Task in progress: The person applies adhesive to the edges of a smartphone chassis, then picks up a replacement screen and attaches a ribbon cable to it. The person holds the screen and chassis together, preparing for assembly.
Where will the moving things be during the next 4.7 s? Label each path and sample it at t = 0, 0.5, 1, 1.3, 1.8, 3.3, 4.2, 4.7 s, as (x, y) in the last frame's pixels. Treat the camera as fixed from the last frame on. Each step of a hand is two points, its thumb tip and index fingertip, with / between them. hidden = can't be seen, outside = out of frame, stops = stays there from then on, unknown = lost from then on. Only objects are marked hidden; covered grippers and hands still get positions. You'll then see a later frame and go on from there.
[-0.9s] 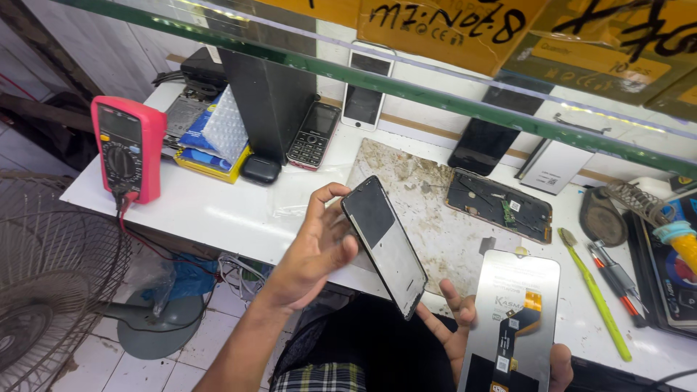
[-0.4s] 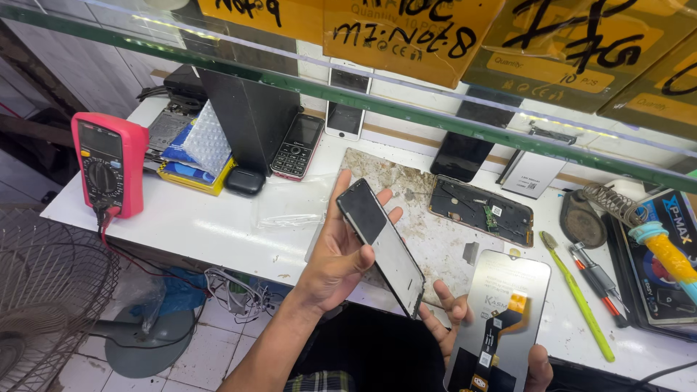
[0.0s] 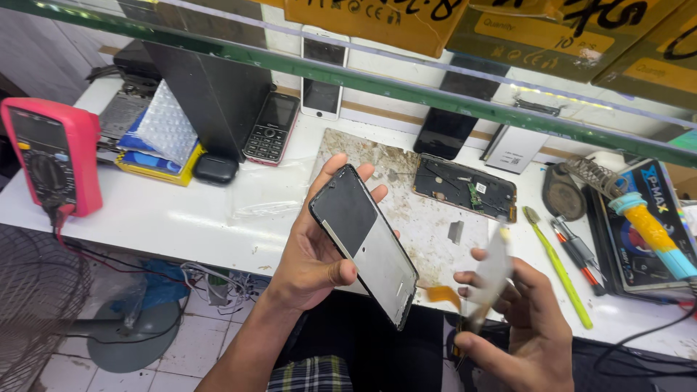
black and silver smartphone chassis: (364, 245) (364, 247) (373, 253) (364, 246) (382, 251) (375, 252) (371, 246) (336, 226)
replacement screen with orange ribbon cable: (488, 285) (467, 290) (445, 274) (440, 278) (431, 266) (457, 259) (557, 257) (620, 281)
left hand: (350, 272)/(339, 159) (359, 287)/(345, 163) (370, 300)/(359, 176) (367, 294)/(342, 171) (388, 301)/(363, 177) (375, 294)/(352, 177) (378, 295)/(344, 177) (334, 251)/(294, 156)
right hand: (458, 336)/(497, 258) (463, 347)/(495, 252) (440, 330)/(473, 227) (441, 330)/(469, 225) (427, 313)/(466, 203) (450, 298)/(491, 203) (508, 300)/(586, 252) (593, 323)/(630, 248)

